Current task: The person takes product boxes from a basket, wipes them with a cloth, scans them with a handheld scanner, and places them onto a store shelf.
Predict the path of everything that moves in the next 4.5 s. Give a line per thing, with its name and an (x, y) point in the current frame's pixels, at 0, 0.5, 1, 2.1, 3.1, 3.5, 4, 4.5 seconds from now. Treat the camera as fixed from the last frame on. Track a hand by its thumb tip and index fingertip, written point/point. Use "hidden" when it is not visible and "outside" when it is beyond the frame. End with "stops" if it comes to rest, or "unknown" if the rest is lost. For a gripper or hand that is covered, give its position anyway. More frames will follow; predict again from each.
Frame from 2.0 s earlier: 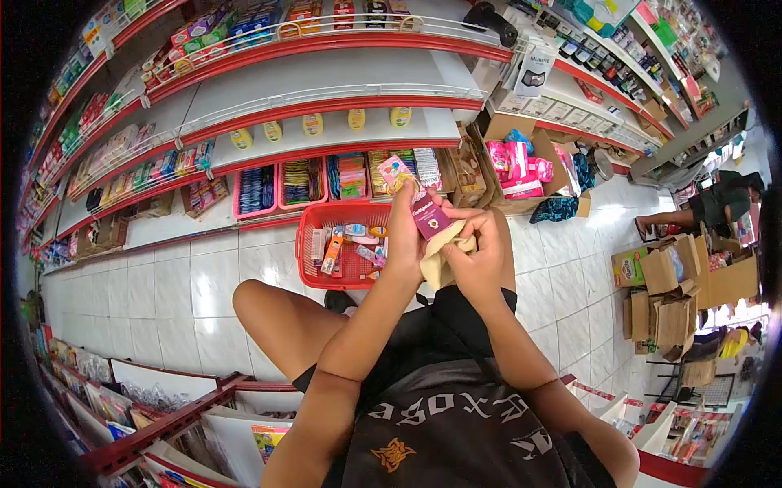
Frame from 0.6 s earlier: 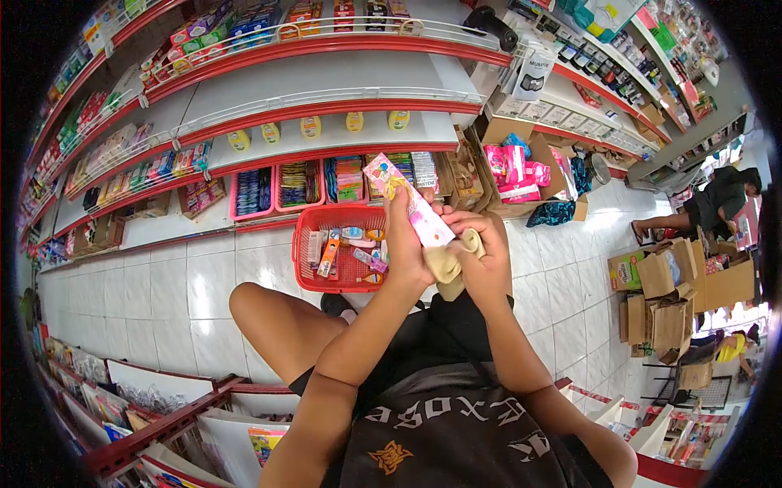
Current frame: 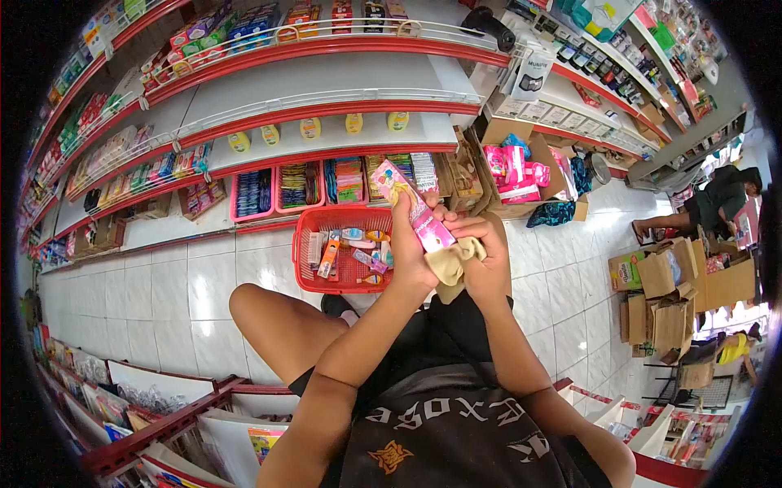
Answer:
pink toothpaste box: (414, 207) (423, 203) (441, 224) (441, 226) (353, 172) (335, 168) (332, 159) (333, 170)
pale yellow cloth: (453, 265) (463, 265) (462, 243) (460, 252) (458, 40) (453, 47) stops
black handheld barcode scanner: (489, 26) (489, 26) (489, 26) (489, 26) (493, 27) (494, 27) (505, 61) (444, 267)
left hand: (405, 190)/(429, 205) (424, 193)/(423, 180) (462, 235)/(452, 206) (455, 236)/(450, 206) (332, 159)/(336, 146) (308, 156)/(329, 142) (309, 154)/(332, 145) (307, 167)/(334, 154)
right hand: (449, 248)/(459, 234) (468, 239)/(474, 227) (459, 227)/(479, 206) (448, 229)/(458, 214) (451, 6)/outside (467, 9)/(478, 1) (499, 74)/(502, 64) (429, 297)/(433, 285)

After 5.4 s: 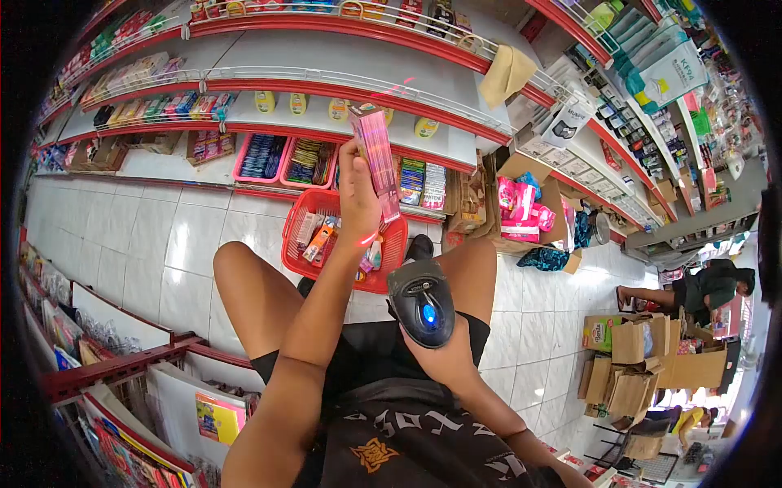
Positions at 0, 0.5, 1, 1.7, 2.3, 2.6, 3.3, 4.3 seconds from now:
pink toothpaste box: (376, 165) (380, 163) (384, 158) (370, 151) (368, 121) (379, 98) (469, 74) (470, 31)
pale yellow cloth: (506, 76) (506, 76) (506, 76) (506, 76) (521, 77) (531, 78) stops
black handheld barcode scanner: (422, 303) (419, 299) (565, 105) (556, 72) stops
left hand: (354, 157)/(371, 140) (358, 157)/(375, 143) (386, 154)/(377, 146) (355, 141)/(376, 141) (349, 114)/(375, 110) (356, 93)/(384, 88) (479, 85)/(454, 65) (453, 50)/(450, 34)
right hand: (402, 332)/(414, 314) (401, 326)/(409, 310) (548, 118)/(554, 112) (546, 70)/(563, 74) (534, 70)/(536, 69) (476, 96)/(481, 53) (476, 125)/(490, 97) (482, 25)/(482, 22)

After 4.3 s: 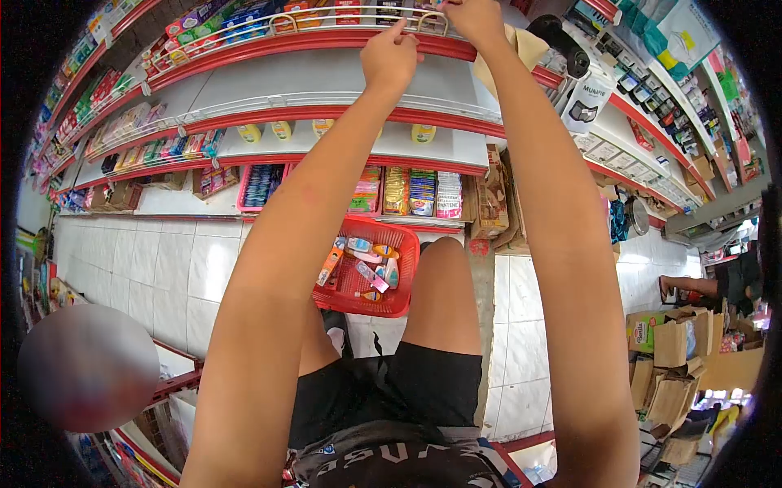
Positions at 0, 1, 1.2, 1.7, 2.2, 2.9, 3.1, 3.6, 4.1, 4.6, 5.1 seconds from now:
left hand: (412, 37)/(406, 20) (417, 43)/(410, 20) (417, 43)/(411, 20) (418, 43)/(410, 22) (421, 44)/(410, 20) (427, 36)/(410, 14) (429, 35)/(415, 7) (426, 36)/(414, 11) (425, 39)/(408, 15) (418, 32)/(411, 19) (416, 25)/(411, 18)
right hand: outside (441, 3)/(433, 1) (439, 2)/(432, 1) (438, 4)/(435, 1) (435, 2)/(438, 3) (437, 3)/(439, 4) (437, 4)/(440, 3) (435, 2)/(439, 3) (436, 3)/(439, 4) (437, 2)/(439, 1) (433, 17)/(436, 1)

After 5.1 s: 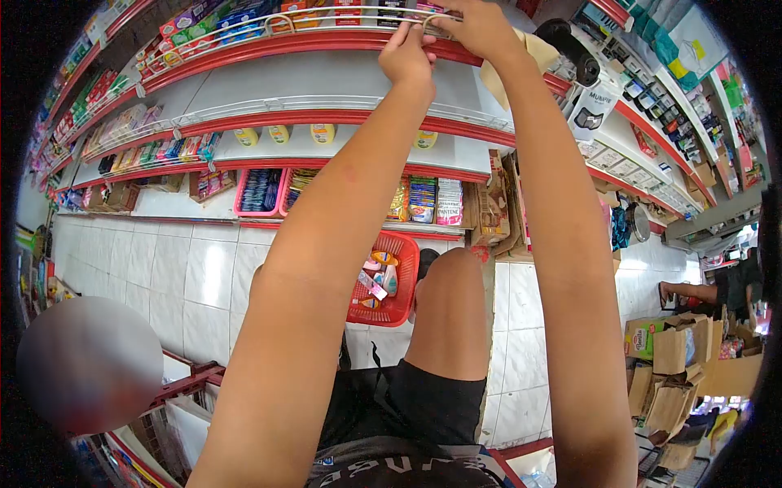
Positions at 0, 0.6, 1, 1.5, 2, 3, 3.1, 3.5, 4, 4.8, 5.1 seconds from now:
left hand: (419, 27)/(414, 19) (415, 24)/(412, 19) (415, 27)/(416, 23) (417, 27)/(414, 20) (418, 27)/(418, 19) (423, 38)/(413, 31) (419, 38)/(410, 27) (425, 38)/(423, 31) (421, 36)/(421, 27) (422, 39)/(428, 35) (365, 110)/(363, 92)
right hand: (438, 18)/(441, 2) (444, 16)/(438, 3) (445, 18)/(442, 0) (440, 16)/(441, 1) (438, 17)/(442, 5) (441, 24)/(457, 9) (441, 22)/(457, 7) (442, 23)/(456, 10) (441, 22)/(455, 10) (442, 24)/(451, 14) (465, 38)/outside

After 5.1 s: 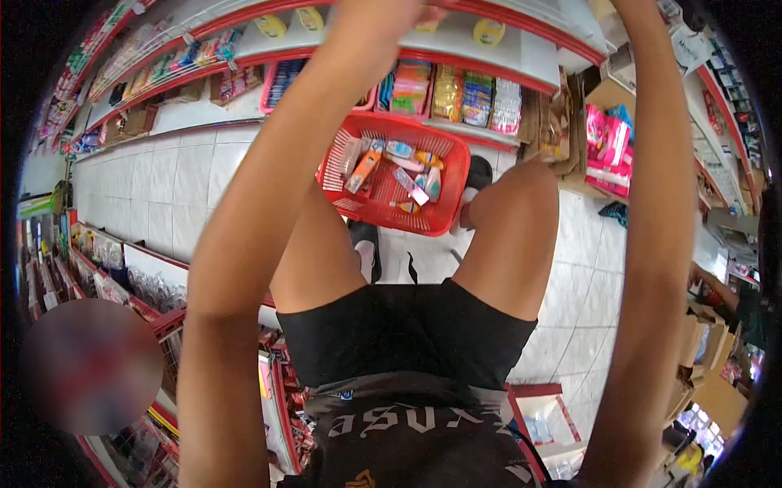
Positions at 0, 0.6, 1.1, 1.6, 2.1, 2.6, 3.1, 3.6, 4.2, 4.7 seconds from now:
pink toothbrush pack: (411, 187) (411, 187) (411, 187) (411, 187) (411, 187) (411, 187) (411, 187) (409, 189) (397, 158) (381, 117)

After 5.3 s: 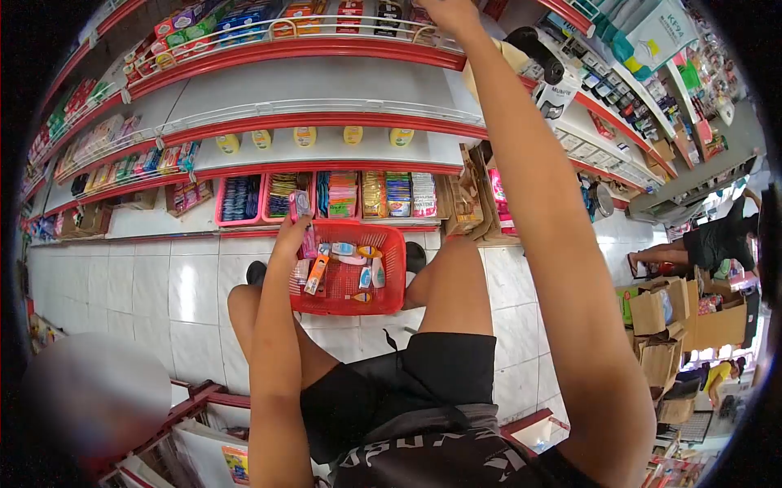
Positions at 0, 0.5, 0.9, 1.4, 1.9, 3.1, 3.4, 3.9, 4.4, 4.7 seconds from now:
pink toothpaste box: (423, 15) (427, 16) (429, 17) (437, 24) (438, 27) (436, 22) stops
pale yellow cloth: (503, 63) (503, 63) (503, 63) (503, 63) (503, 63) (503, 63) (503, 63) (488, 63) stops
pink toothbrush pack: (303, 223) (311, 228) (350, 201) (434, 76) (426, 65) (349, 206) (323, 252) (290, 248) (301, 276) (303, 316)
left hand: (310, 212)/(310, 213) (321, 220)/(318, 217) (371, 207)/(365, 192) (436, 97)/(422, 48) (435, 85)/(399, 41) (324, 189)/(348, 188) (292, 233)/(318, 230) (257, 224)/(287, 227) (271, 250)/(304, 259) (269, 293)/(304, 300)
right hand: (423, 2)/(436, 3) (436, 9)/(450, 12) (434, 14)/(441, 15) (438, 19)/(442, 20) (438, 17)/(443, 19) (361, 206)/(368, 173) (345, 269)/(337, 240) (478, 64)/(477, 70) (493, 61)/(505, 67) (500, 70)/(506, 72)

